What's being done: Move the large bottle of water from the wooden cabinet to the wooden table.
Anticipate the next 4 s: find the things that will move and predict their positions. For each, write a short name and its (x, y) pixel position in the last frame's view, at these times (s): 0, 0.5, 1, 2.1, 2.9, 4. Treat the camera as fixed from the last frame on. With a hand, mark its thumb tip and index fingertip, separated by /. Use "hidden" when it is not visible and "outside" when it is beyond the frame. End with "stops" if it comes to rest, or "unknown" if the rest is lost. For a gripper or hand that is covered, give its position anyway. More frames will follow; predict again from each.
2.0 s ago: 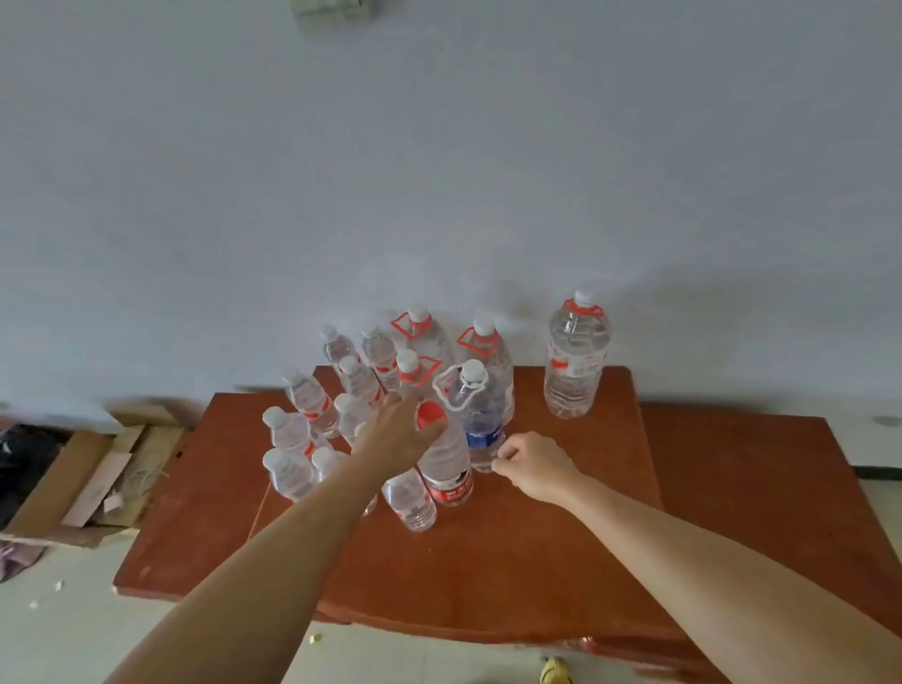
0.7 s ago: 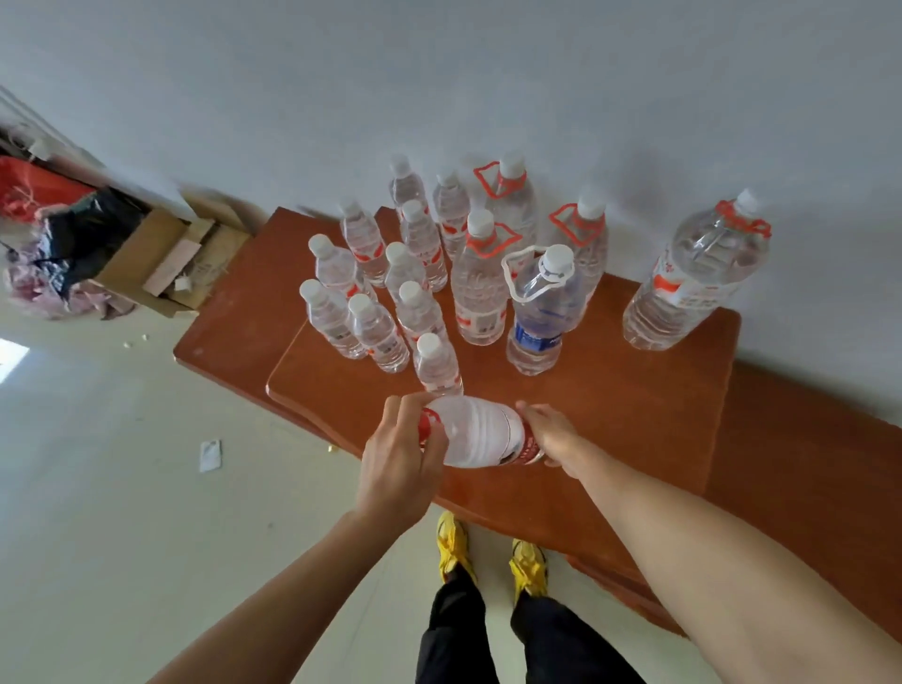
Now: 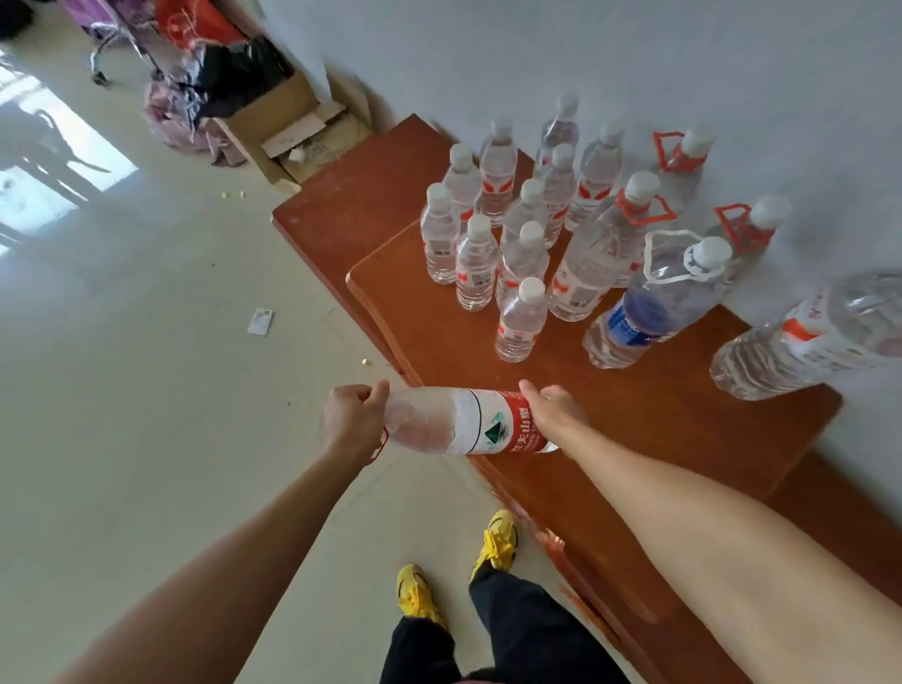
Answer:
large red-capped water bottle: (462, 422) (177, 462) outside outside outside outside
left hand: (379, 381)/(376, 417) (19, 506)/(44, 530) outside outside outside outside
right hand: (523, 378)/(536, 400) (232, 371)/(281, 368) outside outside outside outside

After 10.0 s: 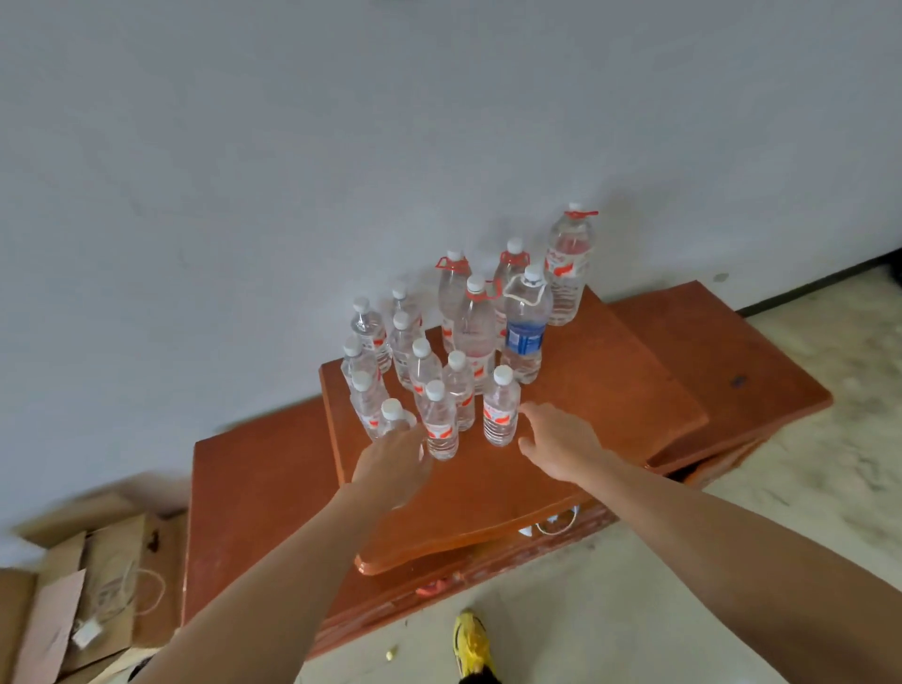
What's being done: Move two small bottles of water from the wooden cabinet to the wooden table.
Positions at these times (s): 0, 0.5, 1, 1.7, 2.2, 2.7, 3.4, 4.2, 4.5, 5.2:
small white-capped water bottle: (500, 406) (500, 409) (506, 399) (449, 592) outside hidden hidden hidden hidden hidden
small white-capped water bottle: (440, 420) (447, 417) (451, 426) outside hidden hidden hidden hidden hidden hidden
left hand: (428, 450)/(426, 434) (444, 401)/(445, 376) (462, 405)/(449, 393) outside unknown
right hand: (517, 434)/(519, 405) (494, 384)/(496, 371) (501, 365)/(511, 355) (417, 604)/(411, 571) outside unknown

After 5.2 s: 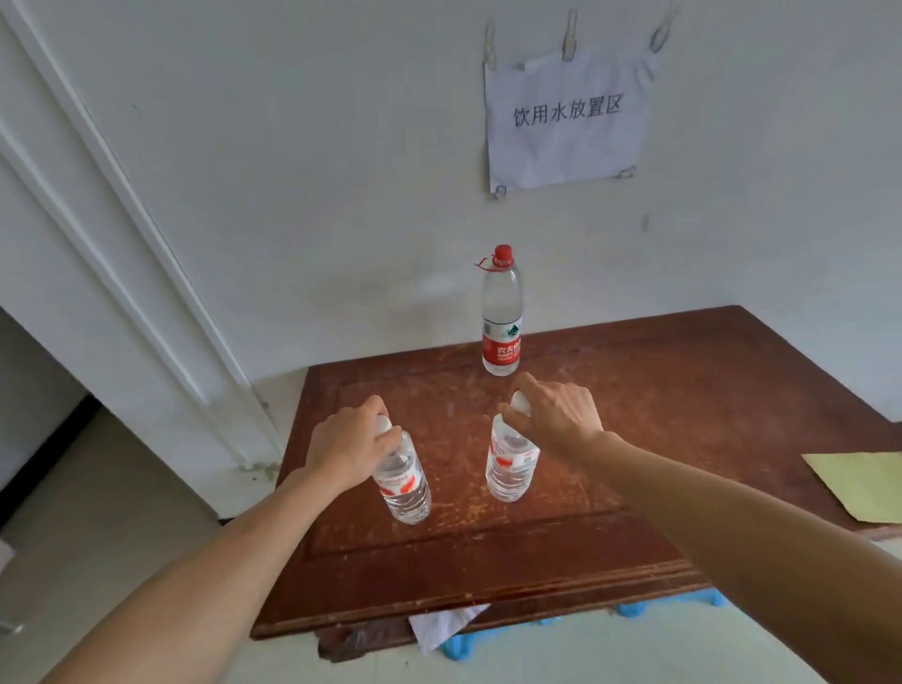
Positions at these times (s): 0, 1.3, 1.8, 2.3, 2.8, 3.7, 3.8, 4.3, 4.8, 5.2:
small white-capped water bottle: (512, 453) (450, 332) stops
small white-capped water bottle: (400, 475) (405, 342) stops
left hand: (399, 419)/(383, 417) (405, 306)/(393, 291) (562, 437)/(557, 432) unknown
right hand: (500, 402)/(521, 390) (442, 309)/(452, 277) (638, 506)/(658, 499) unknown

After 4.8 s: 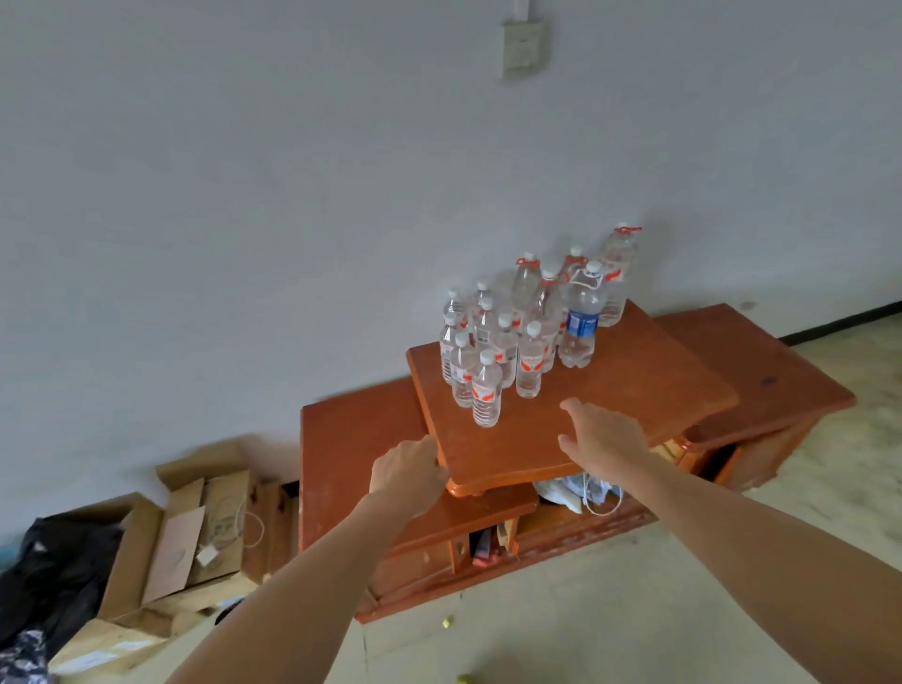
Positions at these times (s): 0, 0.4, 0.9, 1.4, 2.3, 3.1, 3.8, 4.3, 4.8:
small white-capped water bottle: (486, 391) (486, 391) (490, 386) (486, 407) outside hidden hidden hidden hidden
small white-capped water bottle: (530, 360) (530, 360) (529, 359) (525, 364) outside hidden hidden hidden hidden
left hand: (440, 458)/(435, 454) (467, 359)/(461, 360) (499, 353)/(486, 345) (489, 373)/(469, 373) outside unknown
right hand: (557, 427)/(562, 396) (546, 337)/(550, 319) (521, 330)/(530, 323) (519, 341)/(516, 329) outside unknown

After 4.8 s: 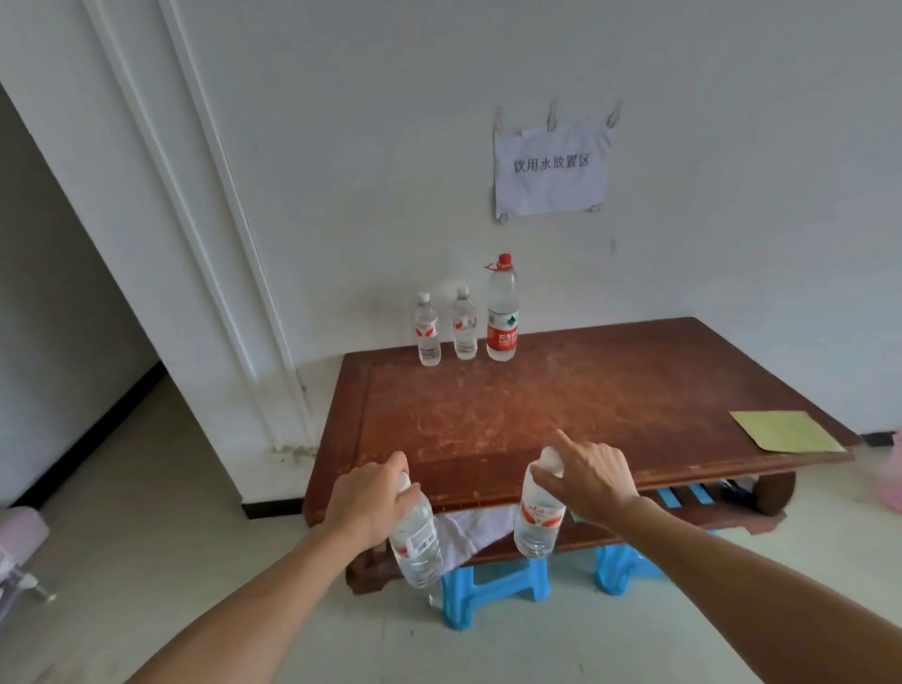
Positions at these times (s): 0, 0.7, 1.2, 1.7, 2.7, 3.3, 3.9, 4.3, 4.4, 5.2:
small white-capped water bottle: (414, 536) (423, 338) (427, 323) (423, 320) hidden hidden hidden hidden hidden hidden
small white-capped water bottle: (540, 508) (473, 331) (463, 322) (462, 321) hidden hidden hidden hidden hidden hidden
left hand: (420, 476)/(403, 476) (421, 322)/(411, 324) (428, 308)/(418, 309) (389, 317)/(379, 318) unknown
right hand: (532, 462)/(551, 447) (468, 313)/(476, 305) (455, 307)/(459, 299) (449, 303)/(457, 285) outside unknown

